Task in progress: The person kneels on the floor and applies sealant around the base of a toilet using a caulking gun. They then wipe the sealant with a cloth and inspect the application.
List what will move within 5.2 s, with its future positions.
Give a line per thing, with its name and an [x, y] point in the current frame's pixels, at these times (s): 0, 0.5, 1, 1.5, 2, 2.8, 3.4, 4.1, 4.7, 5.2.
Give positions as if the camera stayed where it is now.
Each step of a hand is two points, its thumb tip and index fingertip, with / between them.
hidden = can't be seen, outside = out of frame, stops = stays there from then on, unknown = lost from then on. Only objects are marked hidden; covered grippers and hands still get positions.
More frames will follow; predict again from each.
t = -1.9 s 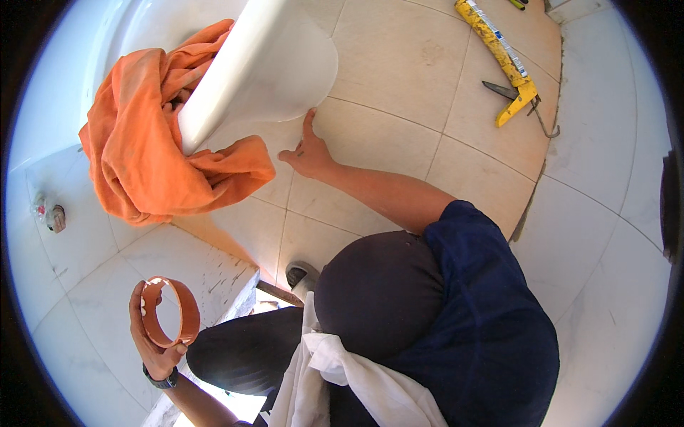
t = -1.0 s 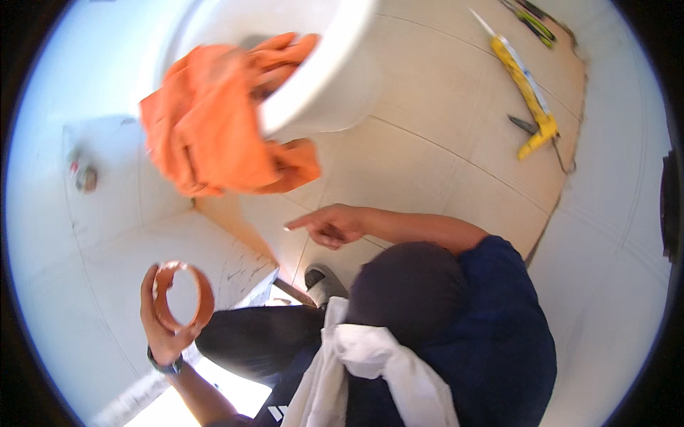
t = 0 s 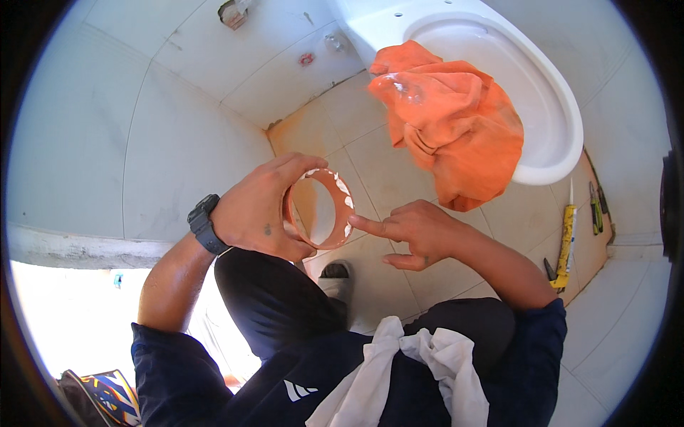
orange plastic pipe ring: [318, 208] [255, 130] [247, 125] [239, 81] [241, 72] [237, 73] [240, 82] [250, 85] [212, 96] [212, 91]
left hand: [306, 244]/[321, 166] [269, 167]/[228, 108] [271, 139]/[227, 102] [255, 67]/[247, 70] [250, 62]/[238, 70] [243, 64]/[235, 77] [255, 79]/[225, 81] [266, 99]/[231, 65] [231, 106]/[183, 88] [228, 84]/[197, 90]
right hand: [393, 258]/[349, 218] [406, 233]/[408, 227] [388, 140]/[392, 131] [386, 121]/[385, 100] [383, 120]/[388, 97] [389, 131]/[394, 107] [341, 126]/[347, 107] [301, 126]/[273, 95] [317, 139]/[305, 136] [377, 124]/[381, 111]

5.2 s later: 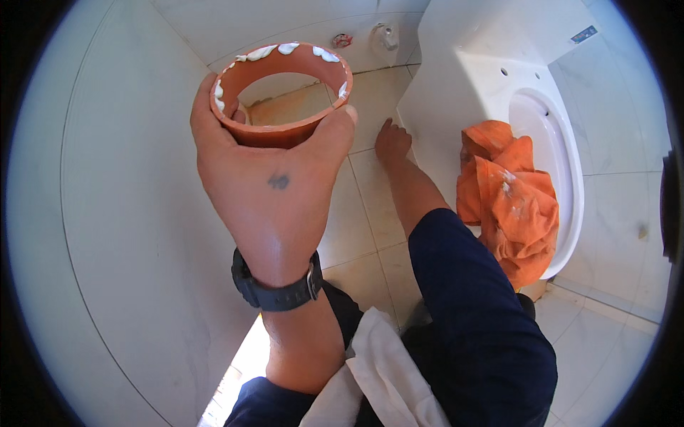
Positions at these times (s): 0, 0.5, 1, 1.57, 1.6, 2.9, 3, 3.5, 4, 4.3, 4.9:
orange plastic pipe ring: [282, 94] [277, 87] [283, 86] [286, 90] [286, 90] [341, 121] [334, 136] [358, 128] [335, 109] [390, 102] [359, 159]
left hand: [341, 107]/[234, 71] [324, 93]/[244, 61] [329, 96]/[243, 60] [336, 101]/[256, 60] [337, 103]/[255, 61] [368, 165]/[291, 51] [363, 177]/[288, 59] [375, 167]/[314, 52] [396, 162]/[214, 41] [428, 135]/[317, 76] [369, 164]/[337, 136]
right hand: [385, 135]/[390, 121] [391, 117]/[395, 110] [390, 123]/[396, 110] [392, 147]/[403, 127] [392, 148]/[402, 128] [388, 223]/[388, 128] [380, 229]/[380, 145] [461, 220]/[437, 184] [542, 241]/[550, 212] [536, 235]/[536, 224] [535, 210]/[536, 208]

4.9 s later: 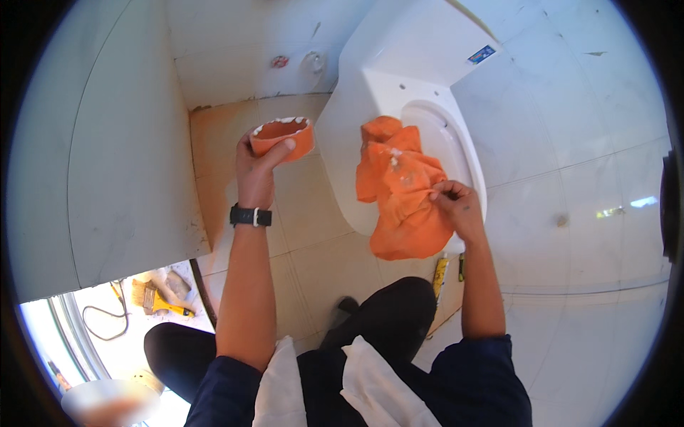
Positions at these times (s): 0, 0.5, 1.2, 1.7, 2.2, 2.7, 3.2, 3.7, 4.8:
orange plastic pipe ring: [282, 140] [263, 138] [258, 138] [259, 138] [263, 138] [262, 139] [249, 142] [278, 140] [320, 149]
left hand: [289, 139]/[269, 124] [266, 134]/[253, 128] [240, 139]/[242, 126] [241, 139]/[245, 125] [248, 140]/[249, 124] [245, 140]/[247, 125] [222, 146]/[238, 128] [272, 130]/[289, 124] [303, 188]/[306, 115]
right hand: [433, 194]/[434, 192] [405, 190]/[408, 180] [321, 168]/[326, 142] [321, 172]/[331, 148] [323, 187]/[335, 164] [322, 204]/[328, 196] [317, 245]/[318, 233] [586, 201]/[641, 164] [342, 241]/[349, 165]

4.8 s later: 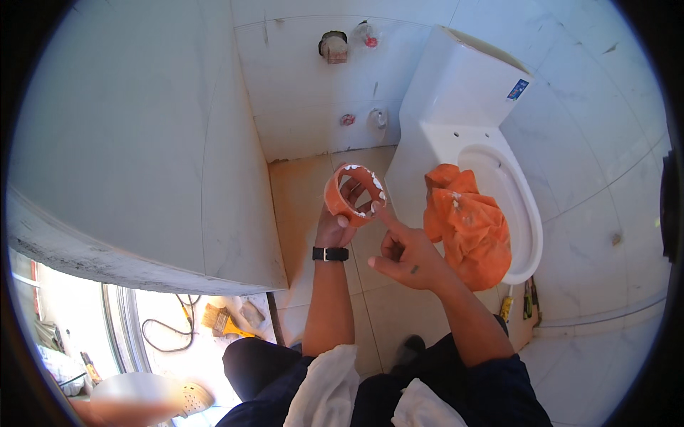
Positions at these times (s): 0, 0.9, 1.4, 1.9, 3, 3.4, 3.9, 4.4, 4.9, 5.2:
orange plastic pipe ring: [356, 194] [342, 197] [349, 198] [329, 184] [337, 186] [339, 185] [343, 187] [342, 187] [333, 192] [326, 194]
left hand: [342, 223]/[345, 168] [328, 218]/[331, 178] [329, 215]/[336, 178] [312, 187]/[319, 167] [329, 186]/[329, 169] [329, 185]/[329, 168] [335, 188]/[338, 170] [332, 187]/[336, 170] [301, 187]/[327, 173] [289, 189]/[320, 174]
right hand: [374, 264]/[378, 205] [459, 236]/[455, 217] [476, 236]/[483, 233] [404, 279]/[402, 250] [394, 235]/[400, 212] [396, 251]/[406, 227] [397, 259]/[407, 237] [400, 267]/[411, 245] [381, 237]/[382, 218] [353, 235]/[348, 198]

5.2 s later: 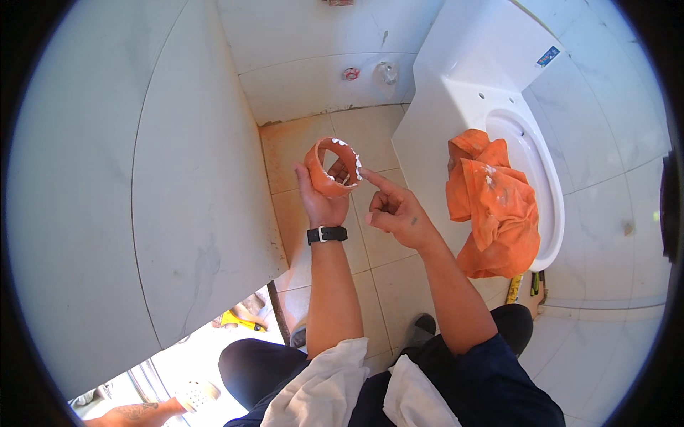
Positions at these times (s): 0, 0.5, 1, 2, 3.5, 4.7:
orange plastic pipe ring: [333, 167] [336, 167] [333, 166] [337, 165] [352, 193] [357, 191]
left hand: [287, 163]/[325, 142] [297, 160]/[329, 142] [291, 160]/[323, 142] [287, 160]/[329, 138] [314, 168]/[344, 159] [320, 172]/[346, 161]
right hand: [369, 219]/[362, 172] [371, 227]/[363, 183] [404, 249]/[396, 205] [512, 226]/[521, 218] [435, 251]/[426, 224] [438, 255]/[433, 234]

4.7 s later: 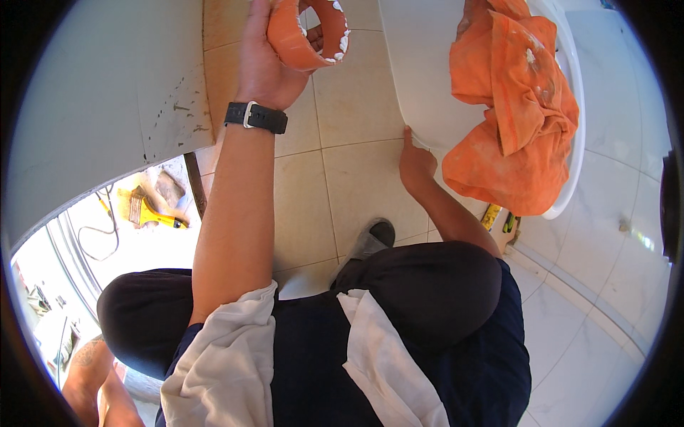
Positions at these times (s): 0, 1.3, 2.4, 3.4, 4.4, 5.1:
orange plastic pipe ring: [308, 32] [337, 117] [342, 116] [300, 80] [319, 77] [321, 77]
left hand: outside [314, 80]/[347, 89] [320, 78]/[348, 93] [266, 73]/[291, 62] [288, 64]/[312, 60] [294, 56]/[314, 66]
right hand: [411, 155]/[410, 128] [367, 192]/[359, 140] [410, 182]/[379, 176] [539, 157]/[543, 160] [497, 208]/[485, 212] [452, 224]/[447, 238]

